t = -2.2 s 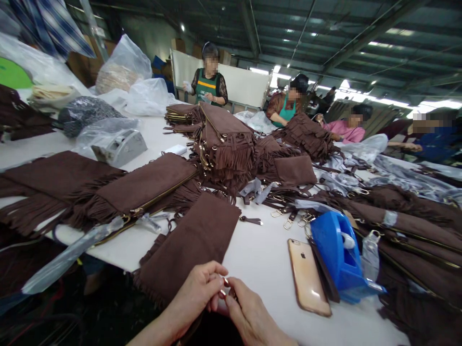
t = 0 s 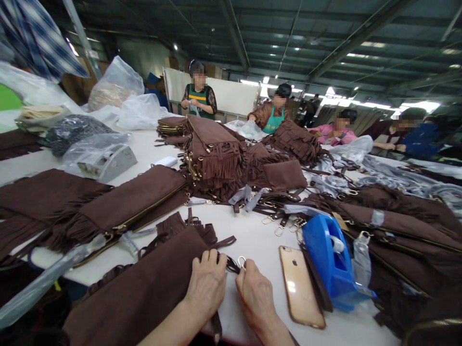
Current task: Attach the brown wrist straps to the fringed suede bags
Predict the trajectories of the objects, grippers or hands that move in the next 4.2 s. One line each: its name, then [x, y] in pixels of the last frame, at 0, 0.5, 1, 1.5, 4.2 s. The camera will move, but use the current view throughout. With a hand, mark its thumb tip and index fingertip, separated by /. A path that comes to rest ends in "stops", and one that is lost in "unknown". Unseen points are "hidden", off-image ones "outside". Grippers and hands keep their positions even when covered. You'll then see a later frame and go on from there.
brown fringed suede bag: [144, 288] [142, 286] [139, 293] [142, 291] [381, 88]
brown wrist strap with metal clasp: [242, 266] [263, 314] [257, 311] [232, 271] hidden
left hand: [220, 270]/[223, 265] [209, 264]/[214, 266] [207, 261]/[211, 271] [209, 286]/[212, 268] [145, 221]/[138, 207]
right hand: [245, 270]/[242, 272] [225, 266]/[222, 265] [219, 264]/[216, 266] [232, 273]/[230, 276] [275, 176]/[276, 171]

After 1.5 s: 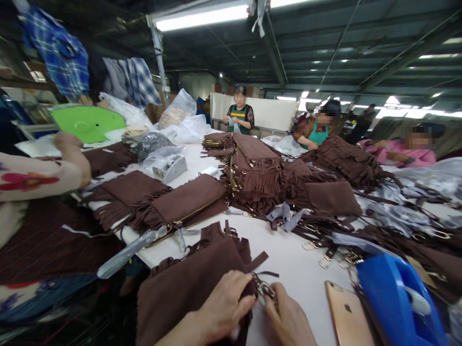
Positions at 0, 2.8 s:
brown fringed suede bag: [191, 284] outside
left hand: [247, 301]/[250, 282] [194, 222]/[188, 208]
right hand: [269, 295]/[267, 298] [326, 199]/[326, 193]

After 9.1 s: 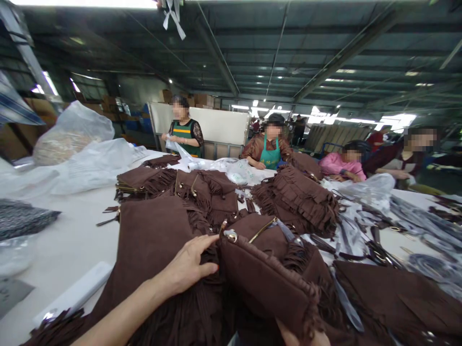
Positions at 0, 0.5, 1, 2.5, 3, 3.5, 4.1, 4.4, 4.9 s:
brown fringed suede bag with gold zipper: hidden [345, 340] hidden hidden outside hidden hidden hidden hidden
left hand: [213, 269]/[221, 242] [289, 303]/[293, 282] unknown

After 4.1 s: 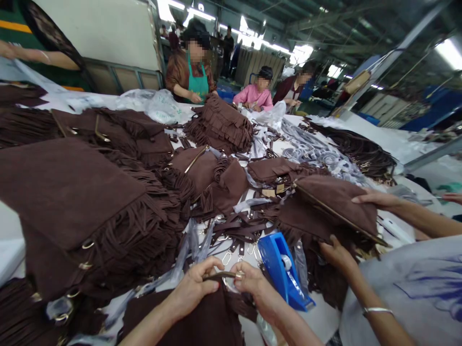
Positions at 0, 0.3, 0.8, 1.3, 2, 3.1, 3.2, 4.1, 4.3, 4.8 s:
brown fringed suede bag with gold zipper: [188, 319] [186, 319] [185, 325] [182, 334] [182, 336] [183, 337] [182, 339] [181, 340] [177, 341] outside
plastic-wrapped wrist strap: hidden hidden [240, 296] [240, 299] [252, 338] [272, 302] [257, 306] [269, 328] [273, 333] [243, 300]
left hand: [216, 287]/[221, 275] [217, 285]/[222, 274] [231, 306]/[228, 304] [224, 311]/[236, 307] [221, 310]/[225, 293] [229, 301]/[228, 303] [228, 301]/[229, 304] [226, 301]/[226, 304] [221, 311]/[224, 309] [219, 338]/[224, 329]
right hand: [237, 285]/[234, 278] [234, 290]/[232, 282] [240, 305]/[232, 286] [235, 305]/[226, 293] [233, 301]/[232, 299] [239, 304]/[231, 302] [236, 308]/[229, 295] [273, 192]/[264, 188] [270, 193]/[264, 186] [240, 249]/[240, 242]

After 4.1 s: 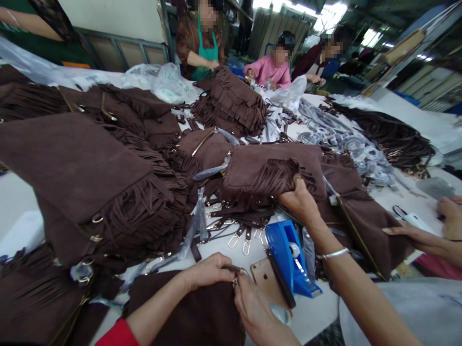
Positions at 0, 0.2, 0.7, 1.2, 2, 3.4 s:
brown fringed suede bag with gold zipper: [188, 312] [184, 313] [172, 321] [213, 313] [191, 291] [181, 313]
plastic-wrapped wrist strap: [274, 310] [277, 315] [248, 281] [247, 281] [246, 279] [251, 283]
left hand: [232, 281]/[231, 284] [226, 289]/[229, 288] [224, 312]/[229, 304] [203, 313]/[199, 315] [181, 239]/[179, 244] [206, 259]/[210, 260]
right hand: [286, 177]/[276, 173] [283, 178]/[276, 170] [246, 233]/[247, 226] [264, 268]/[262, 265] [246, 286]/[240, 266] [218, 262]/[215, 246]

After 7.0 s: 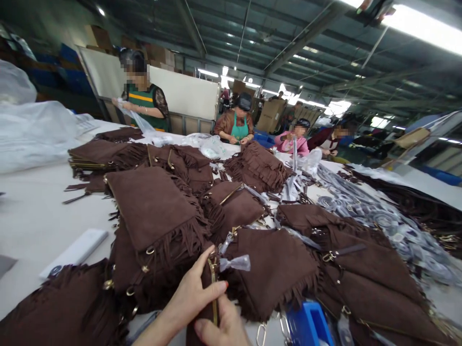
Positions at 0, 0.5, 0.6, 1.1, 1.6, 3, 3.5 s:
brown fringed suede bag with gold zipper: [208, 303] [181, 344] [190, 335] [228, 316] [232, 307] [226, 288] [225, 288]
plastic-wrapped wrist strap: [235, 262] [192, 262] [198, 253] [210, 237] [217, 231] [214, 229] [214, 229]
left hand: [221, 283]/[214, 249] [203, 276]/[202, 266] [208, 267]/[205, 258] [217, 252]/[208, 242] outside unknown
right hand: [194, 323]/[196, 293] outside outside outside outside outside outside

